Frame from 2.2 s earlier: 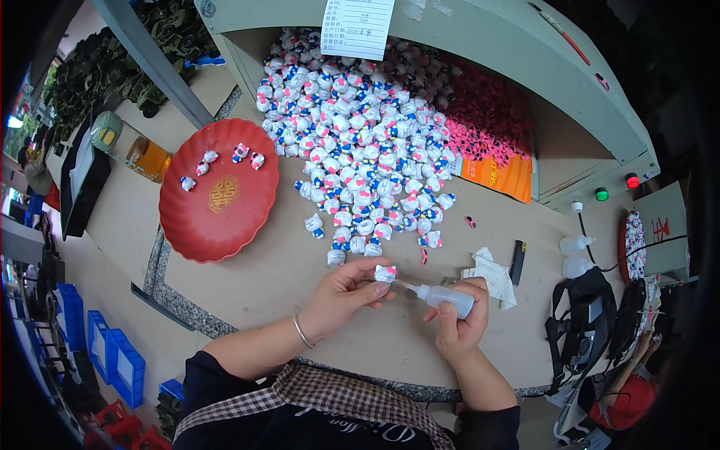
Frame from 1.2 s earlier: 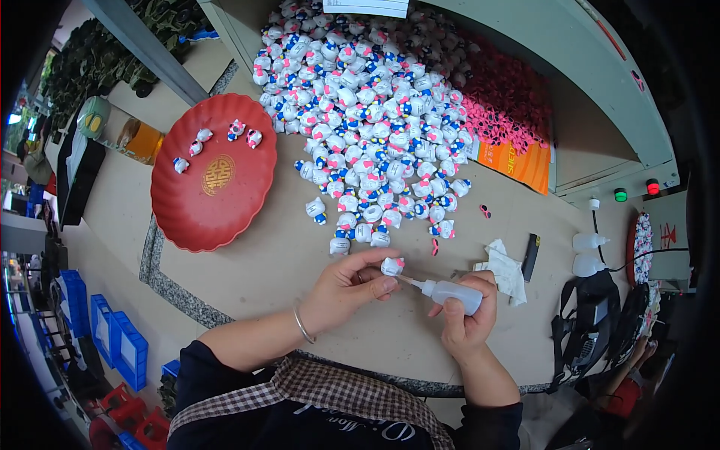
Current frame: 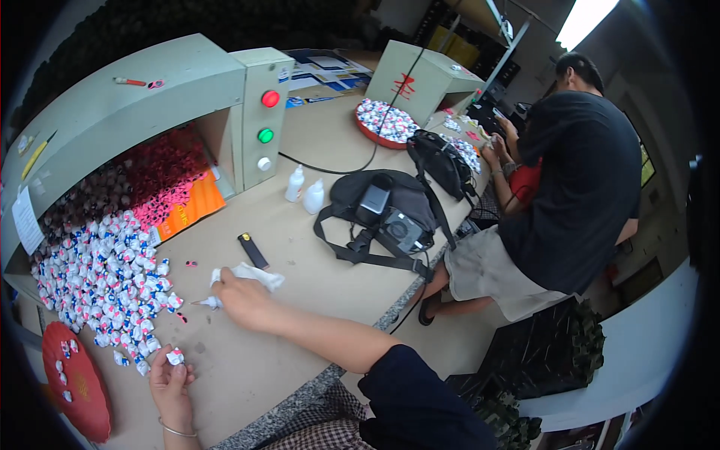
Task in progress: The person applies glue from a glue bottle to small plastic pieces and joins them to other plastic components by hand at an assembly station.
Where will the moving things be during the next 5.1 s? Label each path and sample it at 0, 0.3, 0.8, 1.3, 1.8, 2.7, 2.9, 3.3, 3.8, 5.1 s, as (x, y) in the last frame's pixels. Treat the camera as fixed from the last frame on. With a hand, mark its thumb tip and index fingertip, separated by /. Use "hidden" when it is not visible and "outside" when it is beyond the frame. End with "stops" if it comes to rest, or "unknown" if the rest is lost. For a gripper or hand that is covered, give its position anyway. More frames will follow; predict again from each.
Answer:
translucent glue bottle: (214, 301) (217, 288) (220, 376) (238, 317) (197, 327) (193, 340) (185, 343) (205, 328) (203, 338) (207, 340)
white cat figurine: (175, 357) (185, 353) (190, 353) (196, 354) (186, 362) (180, 372) (170, 375) (184, 356) stops
crumpled white tissue: (254, 277) (262, 273) (192, 336) (204, 302) stops
tiny pink sunglasses: (181, 317) (181, 317) (181, 317) (181, 317) (179, 329) (175, 349) (168, 354) (185, 348) (191, 358) (190, 358)
left hand: (182, 366)/(170, 346) (193, 365)/(180, 342) (205, 369)/(194, 347) (201, 363)/(193, 341) (192, 372)/(182, 352) (183, 382)/(176, 359) (173, 382)/(165, 360) (191, 371)/(177, 347) (193, 370)/(181, 348) (187, 367)/(178, 345)
right hand: (230, 299)/(223, 288) (223, 289)/(219, 283) (214, 361)/(193, 358) (230, 325)/(206, 317) (203, 315)/(188, 314) (182, 348)/(182, 338) (173, 354)/(179, 351) (190, 345)/(198, 342) (194, 358)/(199, 352) (193, 358)/(193, 348)

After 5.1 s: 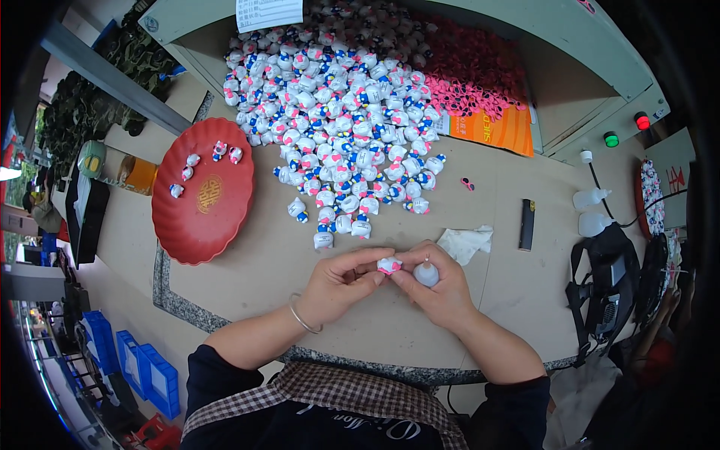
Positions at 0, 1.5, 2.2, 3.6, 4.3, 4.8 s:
translucent glue bottle: (426, 273) (434, 274) (427, 299) (427, 293) (436, 276) (425, 280)
left hand: (378, 277)/(389, 250) (385, 279)/(398, 252) (390, 288)/(400, 259) (386, 283)/(391, 258) (376, 273)/(390, 249) (375, 277)/(386, 252)

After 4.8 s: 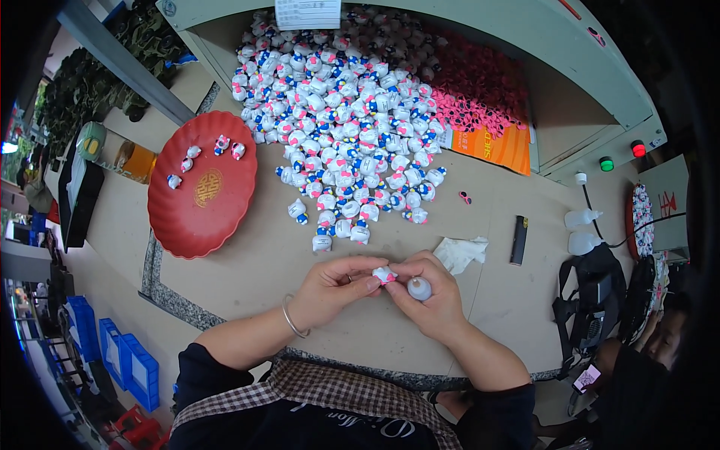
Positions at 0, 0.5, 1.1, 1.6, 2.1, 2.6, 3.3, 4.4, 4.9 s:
translucent glue bottle: (420, 288) (417, 287) (409, 278) (371, 304) (377, 293) (368, 295) (386, 293) (383, 299) (384, 299)
white cat figurine: (384, 274) (382, 275) (360, 256) (205, 150) stops
black lighter: (519, 240) (519, 240) (519, 240) (519, 240) (519, 240) (507, 212) (428, 267) (418, 272) (420, 271)
tiny pink sunglasses: (388, 280) (385, 282) (368, 264) hidden hidden hidden hidden hidden hidden
left hand: (371, 283)/(383, 259) (373, 282)/(384, 262) (353, 264)/(363, 240) (372, 318)/(387, 282) (381, 301)/(391, 287) (374, 300)/(384, 277) (398, 314)/(405, 291) stops
right hand: (393, 285)/(393, 271) (392, 287)/(394, 272) (387, 276)/(391, 262) (359, 315)/(362, 283) (451, 285)/(460, 262) (505, 232)/(511, 220) (434, 254)/(420, 276) stops

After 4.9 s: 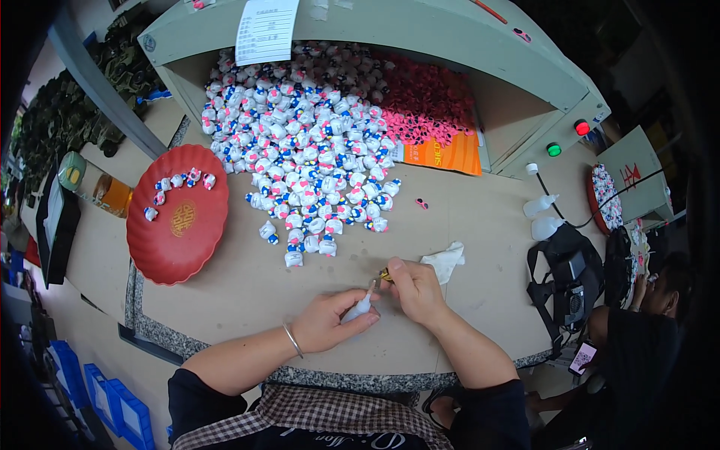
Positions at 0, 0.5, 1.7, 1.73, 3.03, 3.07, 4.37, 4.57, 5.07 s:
translucent glue bottle: (358, 309) (344, 311) (342, 305) (342, 304) (498, 245) stops
black lighter: (387, 276) (482, 220) (512, 243) stops
left hand: (372, 321)/(377, 300) (356, 317)/(361, 299) (354, 313)/(358, 291) (353, 313)/(356, 290) (268, 387)/(293, 379) (261, 393)/(289, 384) (288, 294)/(296, 270) (308, 241)/(313, 223) (312, 239)/(321, 226)
right hand: (393, 259)/(385, 281) (478, 233)/(486, 216) (401, 296)/(398, 282) (391, 303)/(389, 287) (498, 298)/(510, 270) (494, 319)/(501, 288) (439, 306)/(435, 289) (434, 225)/(435, 206) (419, 217)/(419, 211)

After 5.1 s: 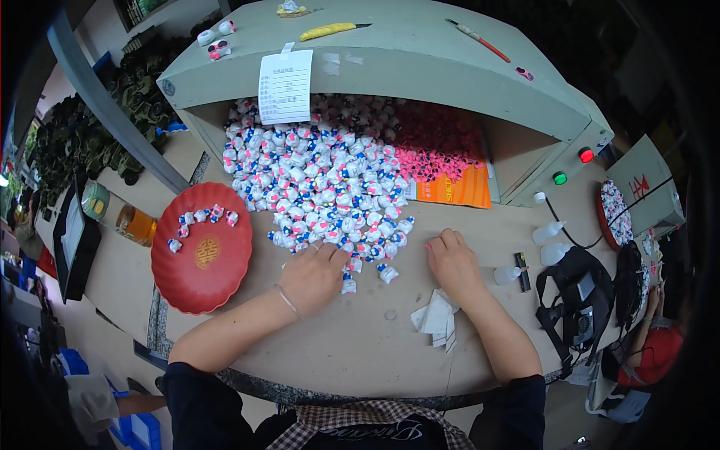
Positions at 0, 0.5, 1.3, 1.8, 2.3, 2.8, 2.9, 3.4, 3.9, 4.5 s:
translucent glue bottle: (506, 274) (506, 274) (506, 274) (506, 274) (512, 268) (415, 319) (421, 315) (426, 319) stops
white cat figurine: hidden (355, 328) (322, 282) (305, 268) (367, 308) (363, 304) stops
left hand: (336, 273)/(344, 261) (352, 334)/(360, 320) (329, 292)/(327, 276) (312, 277)/(314, 261) (359, 316)/(367, 294) (357, 314)/(363, 290) (356, 314)/(362, 290) unknown
right hand: (436, 250)/(435, 244) (414, 155)/(430, 138) (384, 271)/(371, 238) (516, 296)/(541, 278) (499, 269)/(512, 247) (419, 325)/(420, 305) (416, 324)/(420, 305) (422, 324)/(429, 308) stops

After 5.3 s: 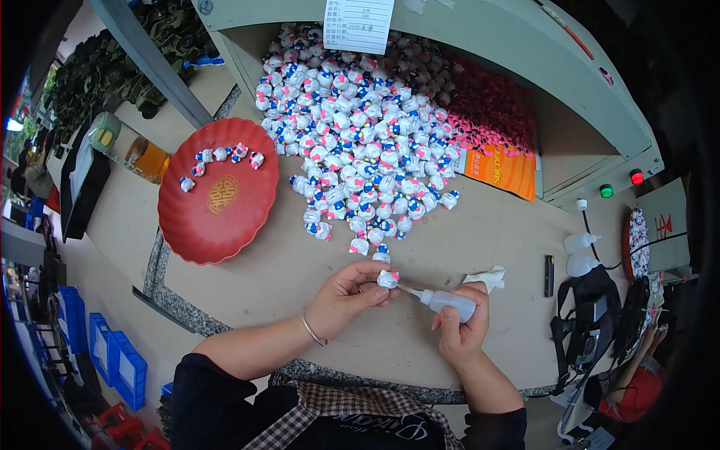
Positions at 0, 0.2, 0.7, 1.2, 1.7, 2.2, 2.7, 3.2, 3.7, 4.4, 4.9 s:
translucent glue bottle: (451, 304) (450, 304) (447, 306) (469, 294) (496, 159) (515, 211) (439, 304) (430, 294) (427, 304) (426, 289) (424, 287)
white cat figurine: (388, 279) (387, 279) (388, 279) (387, 278) (385, 277) (385, 275) (398, 289) (395, 284) (395, 293) (223, 52) hidden
tiny pink sunglasses: hidden hidden hidden hidden hidden (482, 201) (400, 297) (396, 291) (400, 297) (230, 57) hidden

